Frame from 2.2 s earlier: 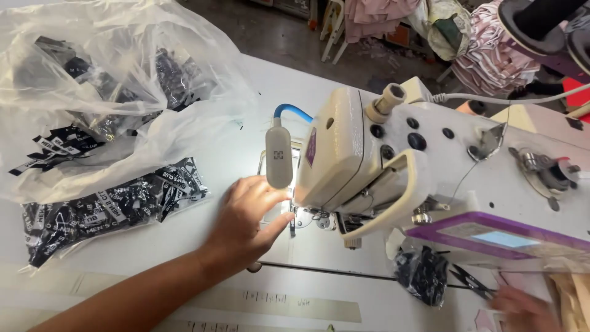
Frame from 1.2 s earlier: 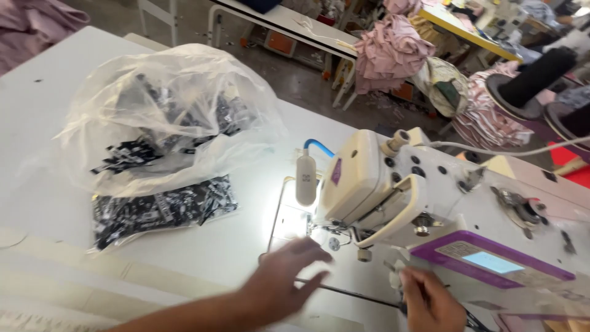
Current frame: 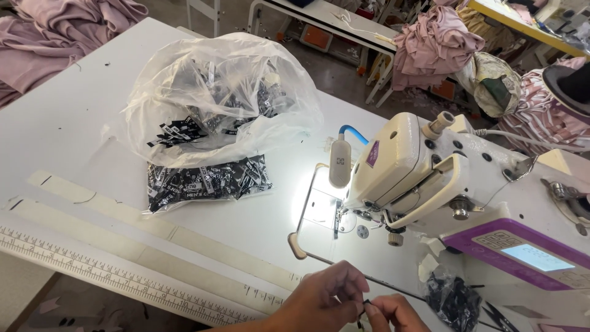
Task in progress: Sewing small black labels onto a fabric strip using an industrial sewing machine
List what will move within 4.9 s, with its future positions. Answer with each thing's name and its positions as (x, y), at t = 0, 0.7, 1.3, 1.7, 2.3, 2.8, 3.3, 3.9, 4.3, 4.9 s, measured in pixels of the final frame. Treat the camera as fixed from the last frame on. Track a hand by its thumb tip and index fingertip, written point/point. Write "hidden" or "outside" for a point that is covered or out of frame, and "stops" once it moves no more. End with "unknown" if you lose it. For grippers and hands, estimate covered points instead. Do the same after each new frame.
small black folded size label: (365, 304) (362, 306) (364, 303) (359, 295) (357, 288) (353, 294) (351, 293) (348, 294) hidden hidden
left hand: (357, 305)/(362, 293) (351, 306)/(354, 305) (353, 305)/(356, 305) (344, 299)/(351, 297) (345, 288)/(349, 289) (341, 292)/(349, 291) (343, 289)/(348, 284) (340, 283)/(347, 281) (319, 287)/(317, 283) (319, 292)/(315, 289)
right hand: (372, 308)/(367, 314) (373, 305)/(369, 307) (372, 304)/(368, 307) (369, 295)/(366, 300) (375, 309)/(374, 299) (361, 297)/(356, 289) (362, 297)/(352, 292) (356, 297)/(352, 298) (336, 298)/(335, 300) (326, 300)/(326, 300)

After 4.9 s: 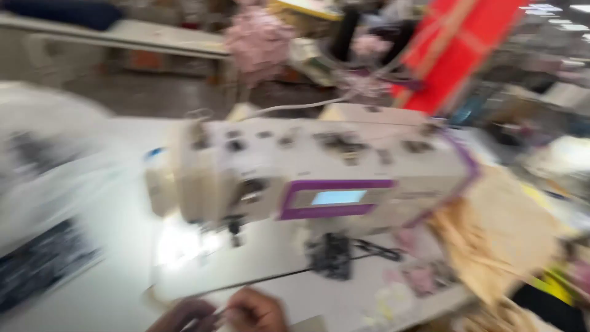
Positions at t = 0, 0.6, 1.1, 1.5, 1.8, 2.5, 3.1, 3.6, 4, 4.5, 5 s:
small black folded size label: hidden (235, 296) (221, 297) (223, 287) (224, 288) (219, 249) (221, 249) (228, 259) (202, 245) hidden hidden
long black brand label with white lettering: (213, 236) (213, 236) (213, 236) (213, 236) (213, 236) (213, 236) (213, 236) (227, 244) (232, 246) (215, 237) (210, 239)
left hand: (221, 317)/(215, 318) (221, 298)/(227, 292) (212, 303)/(216, 295) (208, 295)/(214, 290) (208, 295)/(213, 290) (190, 250)/(191, 263) (196, 241)/(188, 250) (196, 247)/(187, 259) (185, 244)/(185, 258) (186, 246)/(184, 265) (185, 247)/(183, 264)
right hand: (237, 317)/(237, 318) (247, 287)/(245, 298) (236, 250)/(218, 236) (241, 278)/(230, 283) (239, 280)/(232, 284) (229, 239)/(231, 233) (239, 246)/(241, 248) (264, 233)/(272, 237) (268, 242)/(274, 249) (218, 227)/(216, 254) (224, 226)/(225, 250)

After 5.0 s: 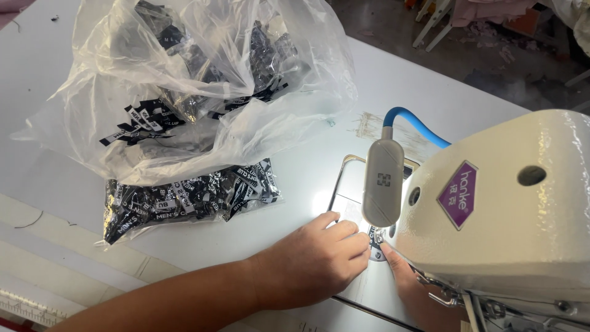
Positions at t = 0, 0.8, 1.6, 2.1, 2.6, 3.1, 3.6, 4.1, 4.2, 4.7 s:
right hand: (387, 225)/(379, 257) (393, 236)/(411, 273) (399, 267)/(390, 240) (407, 265)/(387, 238) (408, 265)/(387, 238) (402, 261)/(384, 237) (400, 259)/(384, 236) (411, 270)/(389, 244) (408, 275)/(391, 250) (392, 286)/(376, 258)

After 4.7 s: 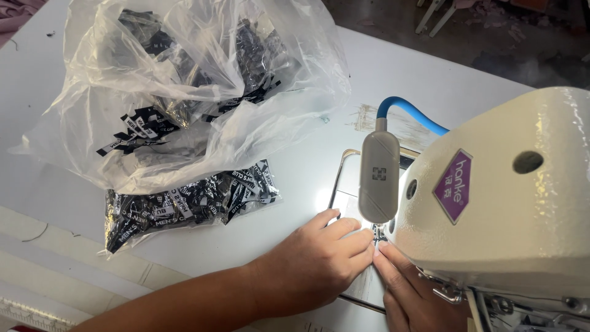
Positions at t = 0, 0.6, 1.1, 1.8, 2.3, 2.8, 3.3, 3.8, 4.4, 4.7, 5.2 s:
small black folded size label: hidden hidden hidden (406, 276) (411, 282) (402, 270) (378, 246) hidden hidden hidden hidden
long black brand label with white lettering: (377, 237) (377, 233) (377, 228) (380, 225) (380, 225) (380, 225) (378, 232) (377, 239) (375, 229) (375, 226) (369, 227)
left hand: (356, 244)/(349, 263) (356, 243)/(349, 263) (350, 251)/(350, 264) (381, 280)/(388, 285) (392, 294)/(395, 286) (383, 276)/(378, 269) (372, 242)/(368, 248) (364, 245)/(352, 259) (350, 240)/(345, 264) (350, 240)/(344, 266) (354, 239)/(345, 264)
right hand: (397, 282)/(380, 254) (403, 279)/(384, 250) (398, 237)/(402, 248) (425, 283)/(424, 271) (423, 285)/(411, 279) (416, 275)/(414, 276) (389, 245)/(397, 249) (394, 241)/(411, 264) (401, 235)/(435, 274) (404, 230)/(430, 269) (414, 262)/(391, 242)

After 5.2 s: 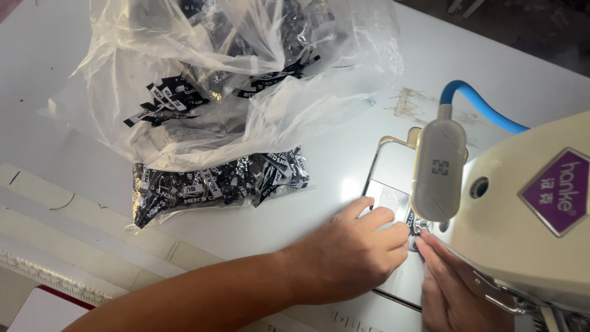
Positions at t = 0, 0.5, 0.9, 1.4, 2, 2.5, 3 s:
left hand: (388, 236)/(375, 261) (394, 240)/(386, 254) (394, 239)/(384, 253) (389, 239)/(378, 257) (380, 239)/(373, 255) (383, 235)/(372, 254) (380, 233)/(382, 244)
right hand: (449, 265)/(425, 241) (445, 265)/(421, 236) (447, 267)/(418, 235) (441, 268)/(411, 240) (428, 265)/(403, 237) (424, 265)/(404, 232) (374, 188)/(345, 207)

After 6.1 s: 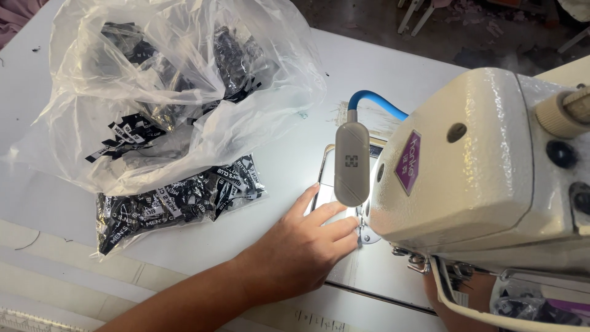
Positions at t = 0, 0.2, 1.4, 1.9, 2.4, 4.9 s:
small black folded size label: hidden hidden (364, 269) (366, 267) (368, 272) (360, 232)
long black brand label with white lettering: (359, 222) (360, 221) (365, 259) (370, 257) (372, 259) (361, 223)
left hand: (323, 241)/(335, 250) (327, 237)/(335, 250) (337, 263)/(333, 274) (343, 259)/(343, 269) (354, 261)/(352, 269) (336, 234)/(353, 238)

